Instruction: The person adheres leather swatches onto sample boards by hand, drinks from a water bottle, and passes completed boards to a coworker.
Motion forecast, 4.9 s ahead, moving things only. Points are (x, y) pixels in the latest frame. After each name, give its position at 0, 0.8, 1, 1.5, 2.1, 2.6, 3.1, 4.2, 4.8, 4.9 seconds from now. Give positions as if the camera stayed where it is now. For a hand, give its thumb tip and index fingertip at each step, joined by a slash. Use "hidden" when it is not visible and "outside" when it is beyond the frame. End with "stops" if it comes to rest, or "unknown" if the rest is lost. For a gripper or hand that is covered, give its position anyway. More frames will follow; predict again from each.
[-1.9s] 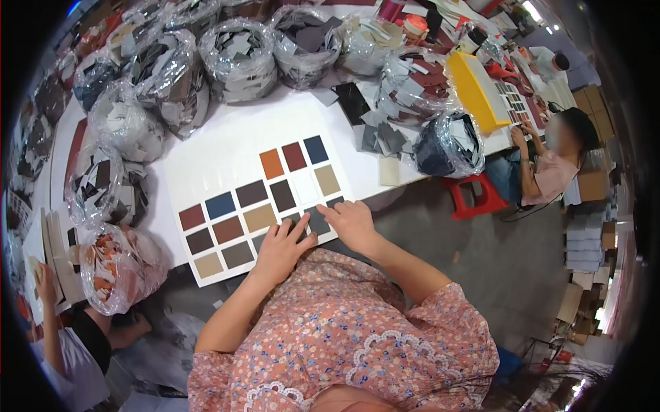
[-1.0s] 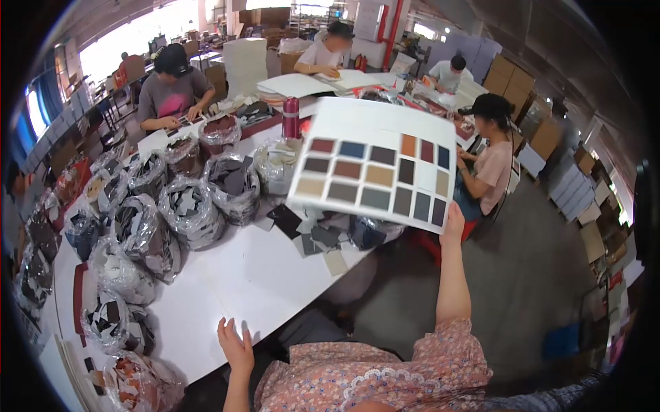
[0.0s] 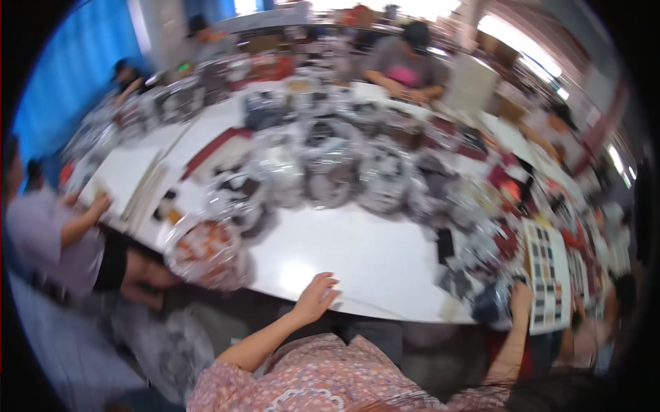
white sample board with swatches: (397, 103) (397, 103) (397, 103) (397, 103) (397, 103) (397, 103) (394, 149) (349, 286) stops
navy blue leather swatch: hidden (433, 281) (422, 290) (402, 290) (290, 289) (302, 270) (415, 187) (424, 262) (404, 276) (405, 276)
orange leather swatch: hidden (213, 232) (203, 219) (192, 222) (275, 262) (273, 292) (211, 245) (256, 300) (326, 303) (330, 302)
left hand: (336, 295)/(335, 284) (215, 229)/(210, 231) (194, 214)/(191, 218) (187, 220)/(181, 214) (259, 257)/(257, 253) (265, 283)/(268, 275) (208, 250)/(206, 241) (254, 295)/(253, 298) (327, 301)/(327, 299) (330, 299)/(331, 298)
right hand: (515, 287)/(515, 289) (438, 282)/(440, 279) (427, 290)/(426, 288) (402, 285)/(401, 287) (288, 285)/(290, 281) (310, 270)/(310, 268) (423, 184)/(418, 184) (427, 261)/(430, 259) (409, 275)/(415, 278) (409, 275)/(415, 278)

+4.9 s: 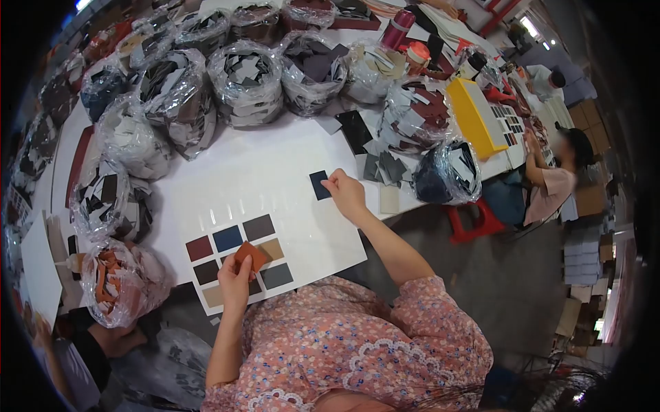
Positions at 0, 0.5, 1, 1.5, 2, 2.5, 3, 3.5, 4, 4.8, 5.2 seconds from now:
orange leather swatch: (251, 257) (254, 253) (259, 239) (280, 198) stops
maroon leather swatch: hidden hidden hidden hidden hidden hidden hidden hidden hidden (315, 181) (300, 191)
dark brown leather swatch: hidden hidden hidden hidden hidden hidden hidden hidden hidden (118, 198) (244, 258)
left hand: (248, 257)/(250, 254) (246, 251)/(249, 247) (252, 239)/(250, 243) (275, 198)/(270, 204) (273, 197)/(269, 203) (275, 199)/(265, 198) (297, 229)/(289, 204) (294, 228)/(287, 211) (124, 199)/(122, 195) (117, 207)/(111, 197) (240, 256)/(238, 253)
right hand: (324, 183)/(333, 184) (322, 183)/(332, 183) (321, 198)/(325, 192) (342, 203)/(343, 200) (349, 208)/(351, 206) unknown

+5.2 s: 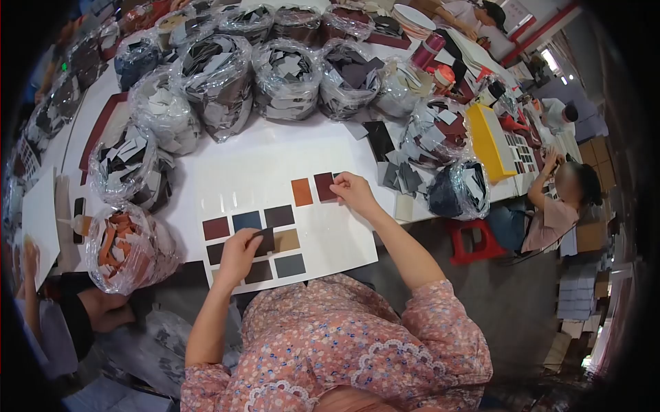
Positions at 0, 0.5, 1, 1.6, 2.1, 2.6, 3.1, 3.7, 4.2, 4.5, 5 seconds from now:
dark brown leather swatch: (262, 242) (275, 246) (287, 241) (310, 223) stops
beige leather swatch: hidden hidden hidden hidden hidden hidden hidden hidden (382, 161) (373, 212) (356, 213)
left hand: (259, 239)/(258, 237) (271, 246)/(263, 250) (282, 240)/(274, 244) (307, 222)/(298, 229) (306, 221)/(298, 227) (306, 219)/(296, 224) (327, 259)/(318, 225) (328, 257)/(316, 226) (157, 104)/(153, 106) (150, 110)/(147, 114) (137, 100)/(134, 97)
right hand: (331, 188)/(333, 188) (329, 190)/(334, 190) (329, 190)/(334, 189) (355, 197)/(358, 196) (360, 209)/(362, 209) (366, 205)/(367, 205) (377, 184)/(379, 183) (412, 79)/(417, 82) (390, 163)/(388, 159) (381, 213)/(381, 209) (362, 215)/(367, 215)

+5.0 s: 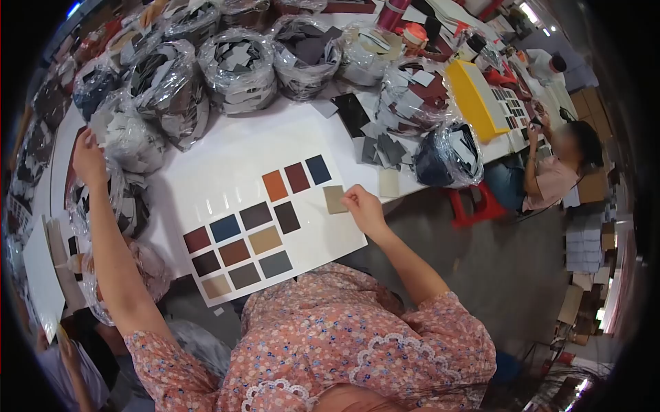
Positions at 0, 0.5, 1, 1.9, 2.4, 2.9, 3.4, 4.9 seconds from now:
white leather swatch: (98, 134) (216, 192) (294, 218) (312, 208) (308, 200) (308, 207) stops
left hand: (93, 135)/(91, 132) (210, 197)/(205, 186) (287, 219)/(282, 224) (306, 208)/(300, 215) (312, 218)/(307, 210) (311, 233)/(313, 222) (203, 159)/(202, 149) (258, 245)/(261, 242)
right hand: (342, 200)/(347, 199) (338, 201)/(344, 199) (337, 199)/(344, 194) (332, 229)/(328, 219) (325, 221)/(323, 213) (324, 78)/(323, 74) (308, 54)/(308, 52) (350, 238)/(358, 235)

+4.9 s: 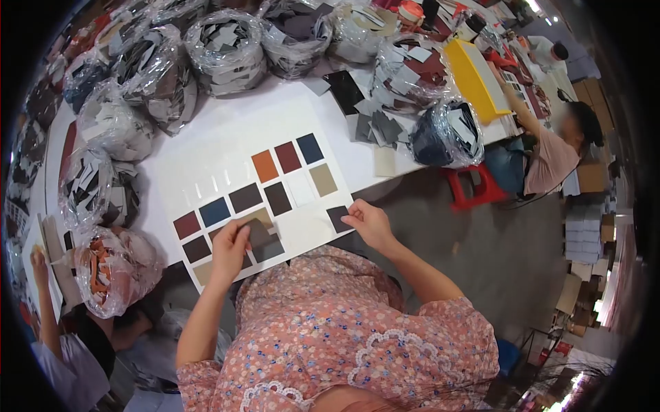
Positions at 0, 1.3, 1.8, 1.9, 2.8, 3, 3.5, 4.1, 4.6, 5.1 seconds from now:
white sample board with swatches: (253, 192) (253, 192) (253, 192) (253, 192) (253, 192) (253, 192) (253, 192) (253, 192) (253, 192) (263, 174)
dark olive-grey leather swatch: (256, 234) (290, 233) (292, 232) (292, 232) (287, 218) stops
blue-grey leather swatch: hidden hidden hidden hidden (382, 126) (387, 127) (310, 215) stops
left hand: (247, 229)/(250, 226) (286, 231)/(280, 235) (288, 230)/(282, 236) (288, 229)/(282, 236) (284, 255)/(290, 232) (277, 247)/(284, 226) (281, 246)/(289, 227) (286, 242)/(305, 229) (291, 238)/(304, 228) (303, 256)/(309, 233)
right hand: (344, 219)/(352, 217) (331, 234)/(333, 222) (321, 246)/(306, 238) (321, 247)/(305, 238) (385, 132)/(396, 120) (394, 126)/(401, 119) (314, 210)/(316, 207) (313, 208)/(318, 205) (317, 213)/(312, 203) (359, 172)/(356, 166)

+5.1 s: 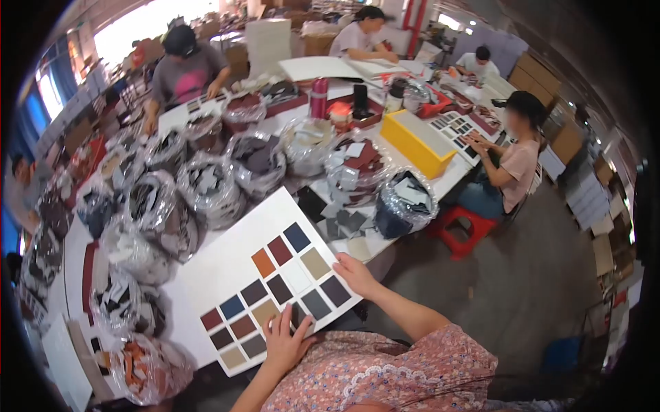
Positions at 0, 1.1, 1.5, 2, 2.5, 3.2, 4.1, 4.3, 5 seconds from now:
white sample board with swatches: (263, 283) (431, 150) (460, 134) stops
clear water bottle with orange-red lid: (340, 116) (340, 116) (340, 118) (344, 117) (319, 132) (245, 258) (239, 280) (245, 282) (293, 274)
left hand: (310, 339)/(307, 319) (272, 313)/(257, 298) (272, 299)/(255, 282) (273, 297)/(256, 280) (278, 293)/(252, 271) (267, 294)/(211, 277) (271, 326)/(199, 294) (271, 333)/(196, 302) (257, 314)/(247, 306)
right hand: (336, 264)/(333, 260) (460, 169)/(468, 171) (341, 113)/(350, 97) (339, 105)/(350, 90) (328, 115)/(323, 86) (240, 256)/(231, 213) (246, 339)/(217, 268) (245, 342)/(223, 275) (264, 309)/(292, 261)

